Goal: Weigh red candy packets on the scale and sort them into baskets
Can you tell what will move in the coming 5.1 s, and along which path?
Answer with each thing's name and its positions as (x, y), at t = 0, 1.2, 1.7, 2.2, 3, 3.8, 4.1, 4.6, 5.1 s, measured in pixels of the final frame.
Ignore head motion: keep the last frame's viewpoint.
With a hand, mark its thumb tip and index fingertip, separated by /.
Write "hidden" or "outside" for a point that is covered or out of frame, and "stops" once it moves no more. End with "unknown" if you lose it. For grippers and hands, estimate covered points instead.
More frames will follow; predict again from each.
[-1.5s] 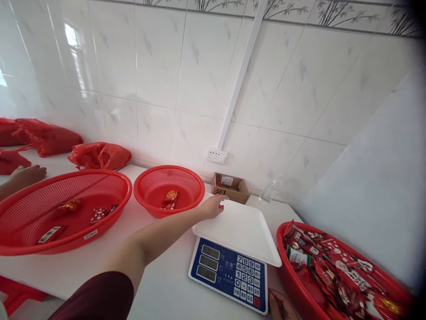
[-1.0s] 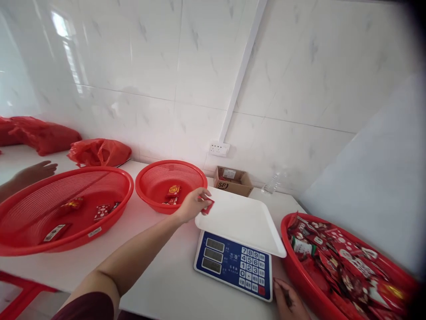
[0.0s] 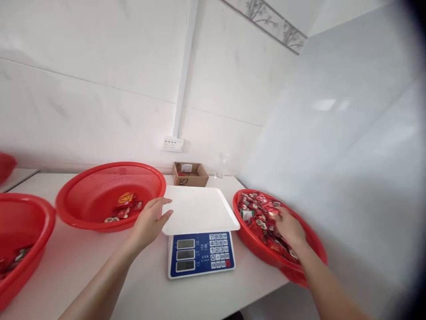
small red candy packet: (138, 205) (138, 205) (138, 205) (134, 207) (181, 209) (188, 220) stops
red candy packet with black emblem: (273, 212) (175, 204) (170, 205) (168, 203) (174, 232) (186, 241) (187, 241) (185, 240) (186, 247)
left hand: (172, 209)/(173, 202) (177, 200)/(178, 203) (169, 200)/(176, 200) (166, 199)/(174, 200) (182, 211)/(178, 226) (191, 221)/(185, 231) (191, 221)/(185, 231) (191, 222)/(182, 234) (193, 226)/(184, 240)
right hand: (278, 214)/(275, 209) (203, 205)/(205, 195) unknown

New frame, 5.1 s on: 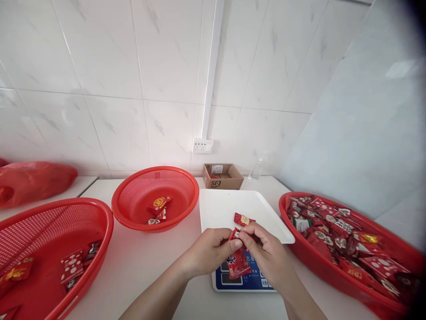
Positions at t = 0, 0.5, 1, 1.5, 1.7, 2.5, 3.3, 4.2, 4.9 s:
small red candy packet: (236, 235) (233, 231) (234, 230) (233, 228) (232, 230) (232, 230) (234, 231) (230, 222) (230, 228)
red candy packet with black emblem: (238, 263) (237, 258) (231, 253) (230, 252) (230, 252) (230, 259) (229, 253) (224, 250) (217, 248)
left hand: (243, 239)/(232, 254) (241, 235)/(237, 249) (236, 228)/(228, 242) (234, 224)/(226, 240) (230, 219)/(225, 238) (239, 235)/(242, 247) (232, 228)/(226, 241) (229, 224)/(219, 236) (226, 222)/(217, 234)
right hand: (240, 229)/(241, 242) (238, 230)/(235, 235) (237, 232)/(242, 247) (234, 230)/(238, 245) (235, 228)/(237, 242) (238, 230)/(240, 246) (234, 233)/(234, 246) (235, 227)/(239, 239) (226, 231)/(231, 244)

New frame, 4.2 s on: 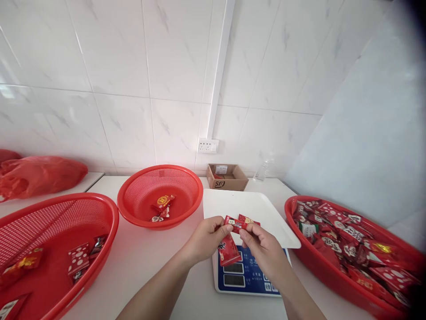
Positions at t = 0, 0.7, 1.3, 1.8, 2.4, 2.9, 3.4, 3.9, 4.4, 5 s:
small red candy packet: (234, 223) (233, 229) (218, 193) (177, 202) stops
red candy packet with black emblem: (228, 251) (221, 249) (215, 232) (212, 219) (230, 220) (241, 219) stops
red candy packet with white oval label: hidden hidden hidden hidden hidden hidden (331, 241) (331, 219) (245, 242) (227, 226)
dark red candy packet with white lettering: hidden hidden hidden hidden hidden hidden hidden hidden (254, 237) (242, 208)
left hand: (234, 225)/(224, 236) (230, 223)/(221, 234) (217, 210)/(213, 218) (221, 216)/(219, 205) (211, 208)/(209, 196) (216, 209)/(213, 199) (223, 215)/(220, 206) (223, 218)/(222, 210) (244, 239)/(246, 233) (224, 227)/(231, 223)
right hand: (240, 228)/(243, 241) (230, 232)/(236, 245) (216, 192)/(215, 197) (217, 216)/(214, 209) (234, 232)/(226, 220) (313, 227)/(304, 216) (338, 246)/(329, 236) (340, 220)/(333, 218) (254, 239)/(250, 238) (249, 216)/(241, 206)

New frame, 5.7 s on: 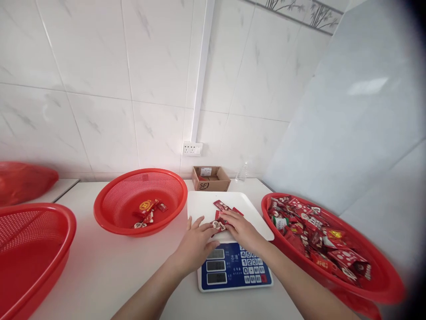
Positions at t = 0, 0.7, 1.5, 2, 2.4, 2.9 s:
small red and yellow candy packet: hidden hidden hidden (301, 223) (242, 225) hidden
left hand: (217, 241)/(222, 231) (210, 229)/(212, 220) (211, 232)/(214, 223) stops
right hand: (226, 225)/(217, 216) (302, 238)/(301, 237) (296, 228)/(294, 228) (304, 221)/(299, 222) (248, 224)/(243, 224) (217, 231)/(213, 219)

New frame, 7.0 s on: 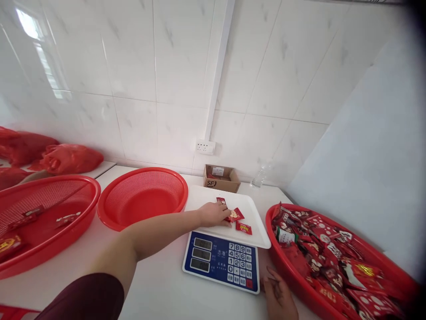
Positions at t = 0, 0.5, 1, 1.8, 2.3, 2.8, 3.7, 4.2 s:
red candy packet with black emblem: (225, 216) (192, 208) (155, 200) stops
red candy packet with pale gold label: (236, 214) (236, 214) (220, 208) (198, 198) hidden hidden (164, 207) (164, 207)
dark red candy packet with white lettering: (221, 202) (221, 202) (227, 204) (192, 188) (165, 190) (139, 191) stops
small red and yellow candy packet: (244, 228) (244, 228) (244, 228) (201, 203) hidden hidden (154, 211) (154, 211)
left hand: (232, 227)/(229, 217) (190, 192)/(186, 187) (254, 235)/(250, 215) (201, 198)/(203, 203) unknown
right hand: (265, 275)/(266, 269) (265, 275)/(265, 269) (265, 277)/(265, 270) (265, 277)/(263, 271) (264, 277)/(264, 272) (306, 261)/(305, 246) (308, 261)/(305, 248) (311, 230)/(307, 229)

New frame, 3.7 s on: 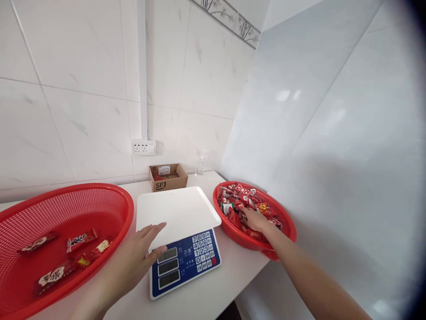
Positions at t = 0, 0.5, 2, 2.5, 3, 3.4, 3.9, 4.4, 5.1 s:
dark red candy packet with white picture: hidden (240, 196) (185, 213) (185, 213) (185, 213) (185, 213) (185, 213) (185, 213) hidden
bright red candy packet: hidden hidden (214, 204) (197, 211) stops
small red candy packet with gold mark: hidden hidden hidden hidden hidden hidden hidden (233, 207) (166, 217)
left hand: (161, 244)/(163, 224) (162, 243)/(164, 223) (162, 250)/(166, 228) (161, 249)/(164, 228) (164, 255)/(167, 232) (163, 255)/(167, 232) (163, 255)/(165, 232) (162, 257)/(166, 232) (160, 258)/(165, 233)
right hand: (242, 220)/(239, 211) (241, 198)/(238, 198) (213, 213)/(211, 196) (224, 202)/(222, 197) (237, 226)/(232, 219) (239, 205)/(238, 208) (229, 208)/(230, 209) (232, 204)/(232, 206) (182, 205)/(180, 199)

